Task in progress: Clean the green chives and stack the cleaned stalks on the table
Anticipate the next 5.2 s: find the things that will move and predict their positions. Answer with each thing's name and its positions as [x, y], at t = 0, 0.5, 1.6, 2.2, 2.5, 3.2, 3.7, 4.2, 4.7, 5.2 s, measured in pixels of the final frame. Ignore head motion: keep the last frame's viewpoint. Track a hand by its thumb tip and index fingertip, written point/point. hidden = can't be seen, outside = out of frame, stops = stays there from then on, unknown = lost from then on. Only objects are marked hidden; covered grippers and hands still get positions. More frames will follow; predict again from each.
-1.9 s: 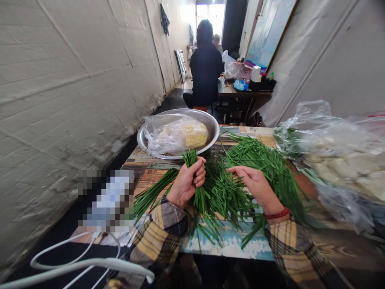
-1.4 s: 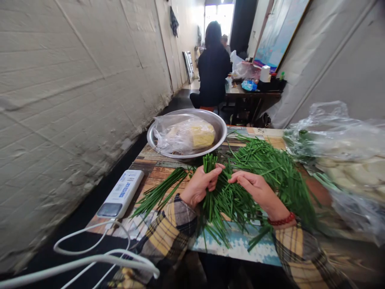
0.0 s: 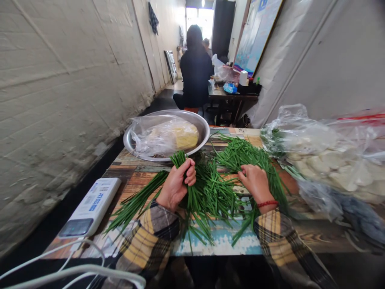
left hand: [192, 161]/[194, 165] [192, 160]/[193, 165] [201, 167]/[206, 169] [195, 164]/[196, 165] [190, 163]/[191, 167] [197, 164]/[201, 167] [202, 169]/[205, 168] [193, 162]/[194, 168] [197, 163]/[196, 169] [197, 163]/[197, 169]
right hand: [241, 172]/[241, 171] [233, 173]/[229, 172] [223, 174]/[223, 178] [224, 179]/[221, 180] [231, 172]/[229, 173] [229, 171]/[228, 175] [217, 182]/[217, 187] [233, 173]/[230, 177] [226, 177]/[227, 178] [235, 167]/[233, 169]

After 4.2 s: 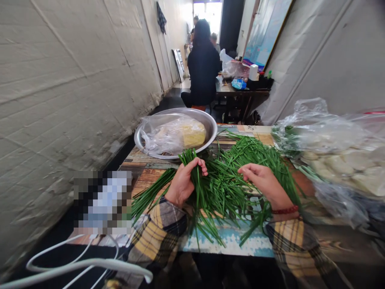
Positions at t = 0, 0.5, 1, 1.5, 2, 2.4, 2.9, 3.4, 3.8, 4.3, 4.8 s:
single green chive stalk: hidden hidden [236, 162] [229, 163] [225, 169] [225, 161] [223, 166] [213, 167] [193, 174] hidden hidden
left hand: [200, 159]/[201, 165] [203, 160]/[203, 167] [204, 161]/[203, 167] [206, 164]/[207, 166] [207, 164]/[206, 169] [206, 163]/[207, 168] [210, 167]/[213, 169] [203, 162]/[205, 166] [196, 159]/[196, 166] [200, 159]/[201, 165] [200, 159]/[202, 165]
right hand: [240, 172]/[237, 176] [233, 175]/[234, 176] [243, 166]/[241, 167] [236, 170]/[236, 168] [237, 170]/[234, 168] [243, 164]/[242, 161] [234, 171]/[233, 164] [230, 176]/[227, 167] [250, 164]/[247, 159] [239, 170]/[238, 171] [240, 166]/[239, 166]

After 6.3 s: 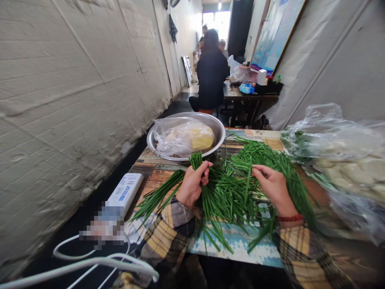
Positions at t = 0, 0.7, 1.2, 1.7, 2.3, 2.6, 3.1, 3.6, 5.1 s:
single green chive stalk: [248, 175] [241, 177] [237, 173] [228, 173] [227, 173] [226, 174] [228, 168] [229, 169] hidden
left hand: [209, 161]/[212, 166] [214, 164]/[213, 159] [219, 168]/[219, 167] [218, 169]/[216, 169] [215, 166]/[218, 167] [214, 164]/[218, 167] [211, 162]/[214, 164] [211, 162]/[214, 164] [207, 163]/[210, 164]
right hand: [253, 170]/[251, 168] [243, 175]/[239, 166] [239, 177]/[237, 163] [236, 179]/[235, 163] [236, 180]/[234, 164] [237, 180]/[234, 164] [261, 166]/[260, 158] [245, 173]/[243, 173] [233, 189]/[223, 192]

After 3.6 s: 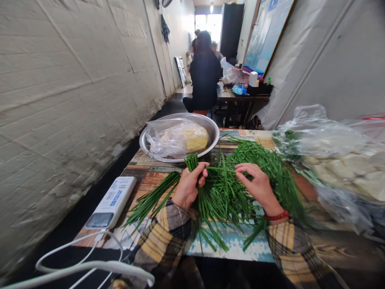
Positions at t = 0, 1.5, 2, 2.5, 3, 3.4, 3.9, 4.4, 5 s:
bunch of aligned green chives: [199, 185] [197, 182] [204, 187] [207, 189] [190, 178] [187, 181] [182, 180] [183, 183] [196, 188]
left hand: [205, 163]/[209, 165] [202, 164]/[204, 165] [214, 169]/[217, 171] [219, 174]/[219, 181] [189, 158]/[191, 161] [187, 157]/[191, 161] [182, 158]/[187, 161] [184, 159]/[191, 162] [203, 167]/[209, 166]
right hand: [238, 172]/[236, 172] [227, 190]/[218, 192] [232, 179]/[232, 173] [223, 188]/[226, 182] [245, 168]/[244, 166] [225, 180]/[218, 178] [217, 161]/[214, 160] [225, 158]/[228, 159] [219, 170]/[223, 172]

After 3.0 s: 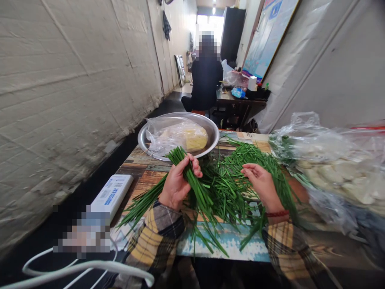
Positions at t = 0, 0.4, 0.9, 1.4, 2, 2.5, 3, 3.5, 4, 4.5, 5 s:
bunch of aligned green chives: [191, 177] [185, 181] [176, 181] [174, 185] [189, 190] [196, 192] [190, 188] [189, 185] [185, 180] [194, 181] [159, 173]
loose pile of green chives: [246, 172] [246, 172] [246, 172] [246, 172] [246, 172] [246, 172] [246, 172] [246, 172] [246, 174] [253, 172] [255, 175]
left hand: [191, 158]/[192, 160] [189, 157]/[192, 161] [184, 157]/[189, 160] [186, 158]/[192, 161] [205, 167]/[210, 166] [212, 171]/[212, 171] [203, 165]/[204, 166] [200, 163]/[201, 164] [196, 162]/[198, 163] [199, 164]/[200, 163] [175, 166]/[170, 171]
right hand: [244, 170]/[243, 168] [224, 181]/[217, 178] [216, 162]/[212, 160] [224, 159]/[227, 161] [219, 171]/[223, 173] [221, 179]/[220, 178] [229, 183]/[227, 181] [221, 220]/[214, 214] [207, 225]/[201, 209] [212, 207]/[208, 198] [213, 206]/[208, 198]

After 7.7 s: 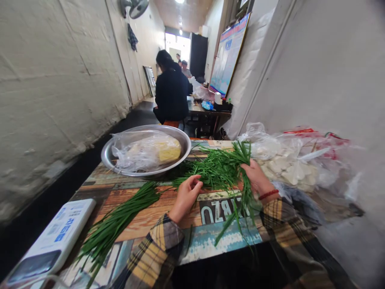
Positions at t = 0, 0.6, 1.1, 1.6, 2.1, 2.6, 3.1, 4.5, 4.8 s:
loose pile of green chives: [224, 169] [216, 178] [218, 176] [216, 178] stops
left hand: [202, 183]/[203, 177] [191, 176]/[190, 171] [187, 174]/[185, 170] [187, 175]/[187, 172] [189, 177]/[189, 174] [189, 177]/[190, 176] [180, 175]/[178, 173] [189, 180]/[191, 181] [193, 182]/[193, 183]
right hand: [243, 165]/[238, 162] [246, 200]/[240, 200] [220, 214]/[211, 205] [245, 187]/[241, 184] [213, 183]/[214, 179] [211, 176]/[210, 182] [216, 173]/[214, 176] [206, 182]/[204, 183] [204, 183]/[203, 186]

